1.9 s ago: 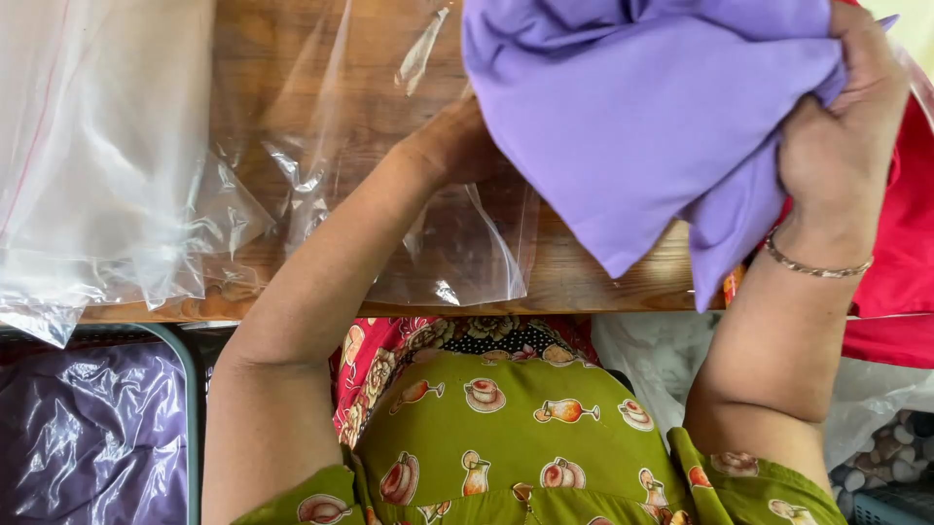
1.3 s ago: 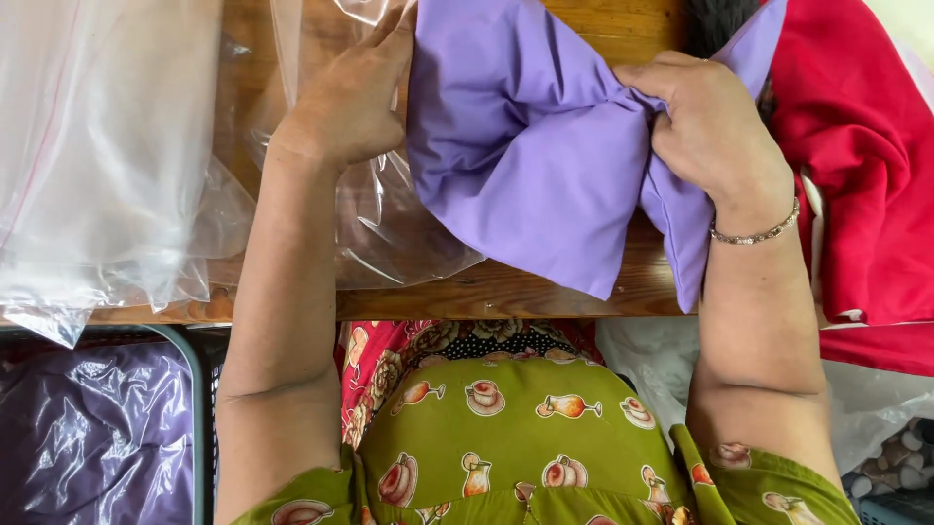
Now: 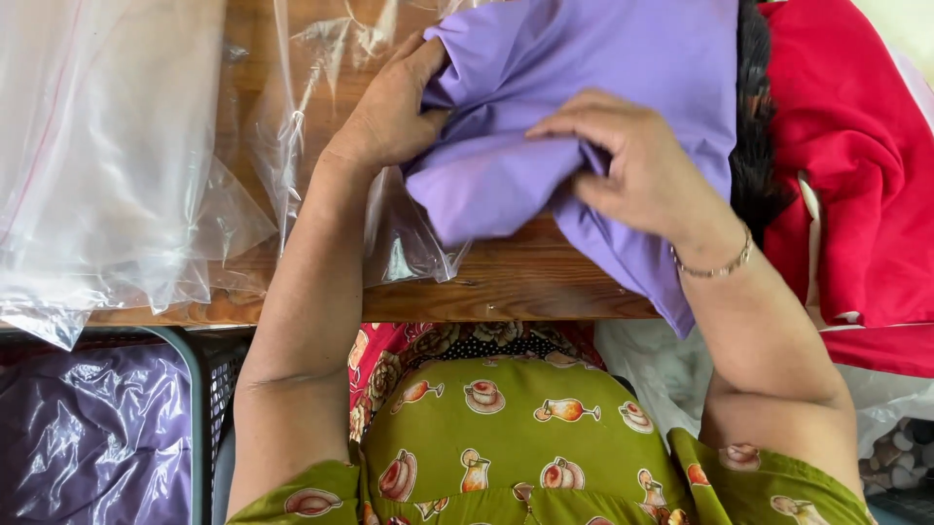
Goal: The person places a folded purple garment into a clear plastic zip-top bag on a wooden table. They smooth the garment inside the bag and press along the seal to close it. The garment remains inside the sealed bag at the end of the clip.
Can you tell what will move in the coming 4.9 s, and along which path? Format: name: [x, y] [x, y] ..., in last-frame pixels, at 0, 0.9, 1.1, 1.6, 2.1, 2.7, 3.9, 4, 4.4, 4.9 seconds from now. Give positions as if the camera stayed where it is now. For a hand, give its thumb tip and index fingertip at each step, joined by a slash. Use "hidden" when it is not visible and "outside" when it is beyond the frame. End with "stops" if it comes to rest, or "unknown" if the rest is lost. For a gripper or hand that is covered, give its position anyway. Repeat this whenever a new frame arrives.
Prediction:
purple fabric garment: [591, 124] [618, 126] [631, 133] [632, 131] [629, 124] [598, 127] [553, 133] [540, 131] [514, 125] [508, 134]
clear plastic zip-top bag: [358, 139] [373, 145] [381, 147] [400, 148] [417, 146] [416, 136] [410, 135] [411, 133] [405, 128] [400, 124]
left hand: [445, 110]/[465, 57] [434, 108]/outside [466, 115]/outside [499, 60]/[495, 11] [583, 97]/[557, 45] [549, 87]/[548, 28] [535, 117]/[509, 37] [540, 114]/[514, 33] [545, 106]/[522, 26] [545, 111]/[523, 30]
right hand: [576, 174]/[533, 140] [559, 93]/[534, 53] [527, 124]/[509, 133] [531, 119]/[532, 62] [543, 65]/[541, 77] [533, 156]/[557, 150] [552, 169]/[571, 101] [547, 152]/[549, 149] [539, 119]/[538, 105] [598, 52]/[579, 2]

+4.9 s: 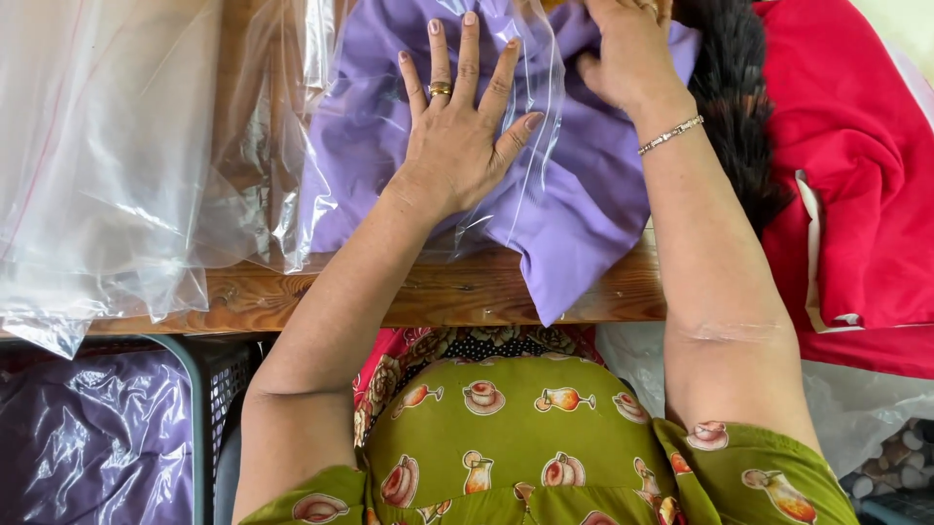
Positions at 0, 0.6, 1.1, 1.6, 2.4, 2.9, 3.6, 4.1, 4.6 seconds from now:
purple fabric garment: [504, 139] [484, 144] [494, 127] [503, 135] [502, 130] [507, 117] [471, 108] [485, 105] [486, 108]
clear plastic zip-top bag: [394, 131] [397, 131] [420, 127] [408, 126] [423, 130] [425, 117] [416, 95] [408, 95] [403, 101]
left hand: [538, 117]/[515, 36] [538, 105]/[512, 30] [600, 118]/[596, 46] [595, 54]/[553, 45] [632, 49]/[625, 15] [593, 145]/[586, 53] [589, 117]/[561, 16] [561, 115]/[528, 37] [556, 125]/[528, 43]
right hand: [593, 55]/[573, 6] [577, 192]/[572, 113] [584, 135]/[601, 171] [595, 154]/[575, 168] [620, 162]/[591, 153] [581, 138]/[593, 124] [563, 151]/[567, 144] [575, 209]/[634, 47] [653, 82]/[676, 39]

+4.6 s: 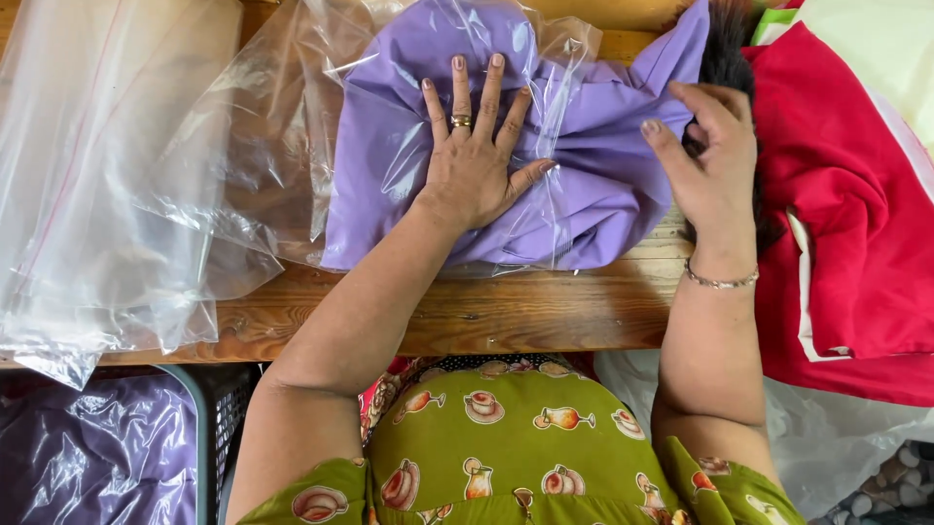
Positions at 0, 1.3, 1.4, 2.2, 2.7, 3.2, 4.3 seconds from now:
purple fabric garment: [489, 146] [483, 158] [472, 161] [430, 156] [417, 145] [417, 137] [433, 137]
left hand: [556, 162]/[528, 85] [581, 180]/[558, 81] [603, 206]/[584, 101] [596, 211]/[582, 106] [586, 199]/[564, 98] [571, 258]/[568, 111] [532, 186]/[539, 155]
right hand: [648, 126]/[669, 85] [641, 228]/[635, 205] [610, 212]/[606, 199] [545, 231]/[545, 226] [538, 189]/[551, 199] [536, 209]/[539, 182] [602, 123]/[615, 153]

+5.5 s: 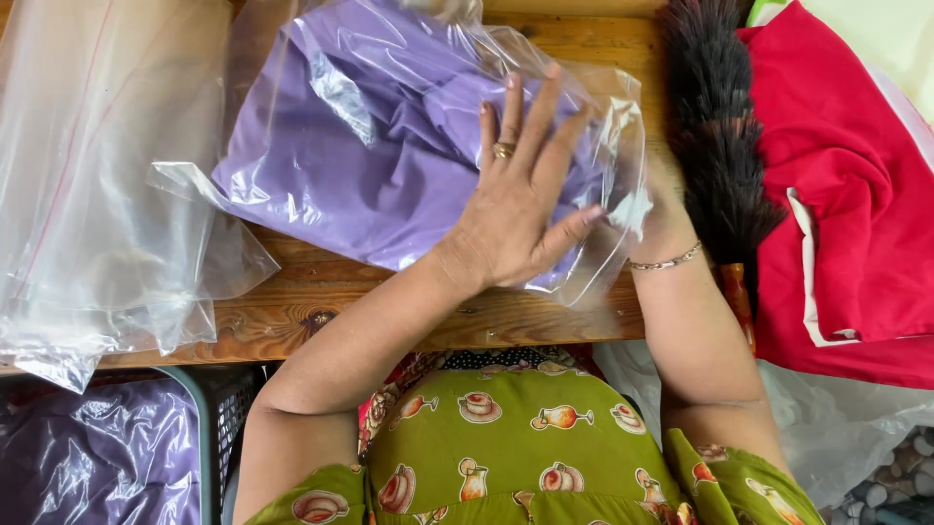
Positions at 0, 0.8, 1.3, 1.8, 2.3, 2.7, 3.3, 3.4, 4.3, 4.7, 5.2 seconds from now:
purple fabric garment: [416, 146] [509, 155] [459, 144] [426, 155] [488, 136] [464, 148] [458, 142] [466, 141] [442, 136] [441, 134] [427, 137]
clear plastic zip-top bag: [423, 146] [502, 148] [459, 140] [445, 150] [495, 136] [476, 143] [477, 137] [492, 137] [477, 135] [466, 133] [455, 136]
left hand: [598, 210]/[587, 100] [571, 168]/[560, 87] [575, 177]/[533, 76] [579, 179]/[547, 73] [571, 163]/[508, 110] [574, 180]/[536, 88] [560, 163]/[522, 76] [568, 167]/[529, 76] [486, 105]/[454, 43] [493, 111]/[454, 41] [557, 153]/[513, 59]
right hand: [620, 118]/[583, 97] [717, 95]/[674, 82] [632, 175]/[612, 169] [568, 206]/[550, 207] [648, 116]/[639, 104] [613, 128]/[608, 97] [642, 97]/[640, 93] [696, 84]/[665, 100] [688, 142]/[636, 171] [602, 200]/[609, 173] [588, 185]/[591, 187]

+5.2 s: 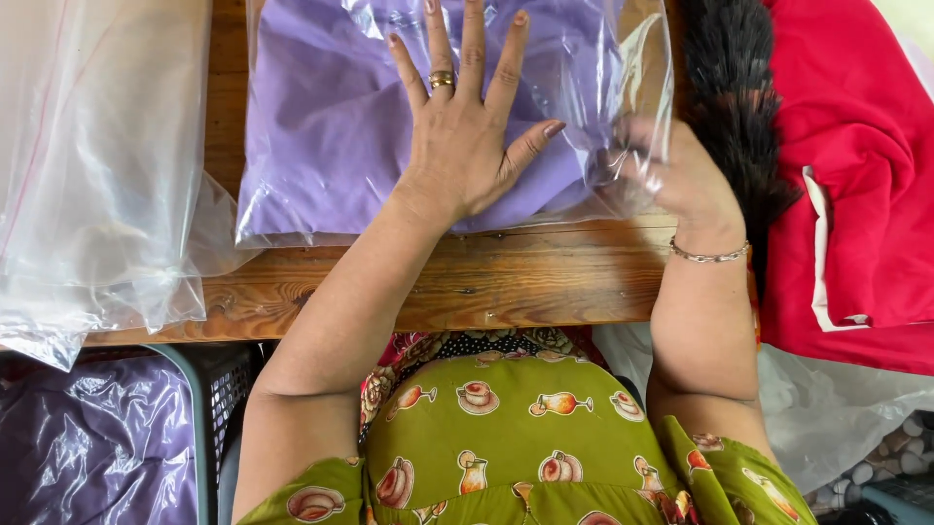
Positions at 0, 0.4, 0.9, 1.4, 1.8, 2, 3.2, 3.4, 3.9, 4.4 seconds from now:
purple fabric garment: [426, 105] [423, 102] [455, 106] [476, 109] [452, 106] [474, 114] [490, 132] [473, 136] [457, 134] [455, 118]
clear plastic zip-top bag: [455, 105] [445, 102] [448, 106] [457, 109] [466, 106] [492, 114] [520, 128] [503, 132] [495, 132] [486, 117]
left hand: [564, 124]/[520, 19] [546, 116]/[509, 27] [556, 127]/[520, 30] [560, 136]/[518, 34] [594, 167]/[585, 73] [586, 162]/[585, 84] [554, 130]/[555, 43] [531, 145]/[480, 31] [511, 90]/[460, 28] [490, 56]/outside
right hand: [595, 160]/[598, 162] [581, 191]/[578, 110] [582, 188]/[602, 80] [634, 169]/[644, 64] [594, 178]/[591, 120] [653, 128]/[646, 126] [628, 113]/[606, 92] [628, 115]/[597, 99] [592, 127]/[590, 95] [638, 102]/[615, 94]

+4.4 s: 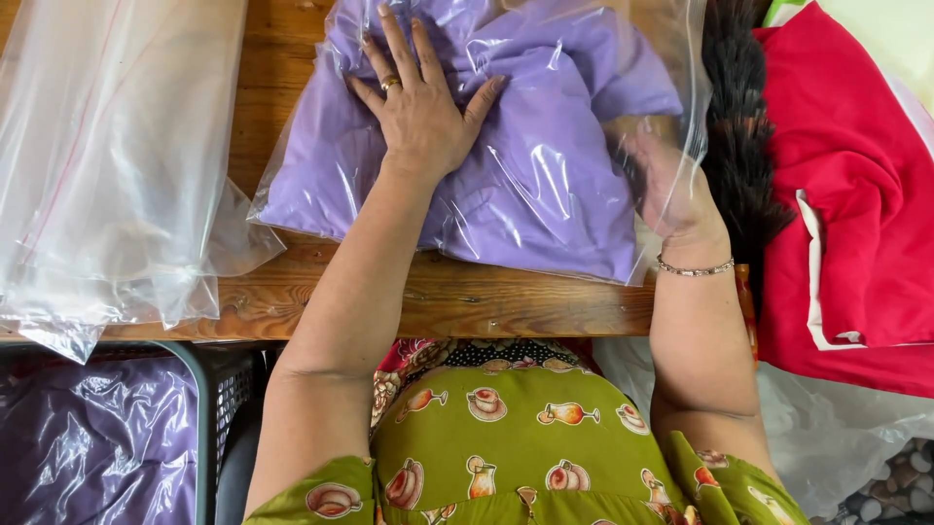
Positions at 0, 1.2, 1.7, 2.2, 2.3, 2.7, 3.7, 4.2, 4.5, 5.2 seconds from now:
purple fabric garment: [467, 134] [519, 145] [513, 144] [494, 126] [497, 126] [496, 137] [473, 157] [475, 158] [483, 158] [474, 163]
clear plastic zip-top bag: [496, 134] [512, 145] [503, 144] [491, 126] [505, 127] [510, 138] [488, 153] [478, 156] [488, 155] [486, 163]
left hand: [502, 78]/[410, 18] [479, 126]/[491, 104] [496, 91]/[471, 57] [541, 117]/[500, 45] [557, 159]/[519, 81] [578, 184]/[562, 96] [638, 184]/[608, 76] [618, 202]/[602, 105] [618, 212]/[604, 105] [632, 212]/[629, 117]
right hand: [640, 125]/[619, 117] [624, 162]/[619, 141] [630, 140]/[626, 125] [603, 172]/[596, 141] [666, 125]/[660, 108] [814, 90]/[670, 119] [621, 162]/[595, 126] [631, 109]/[639, 122] [735, 99]/[739, 102] [685, 91]/[641, 47]

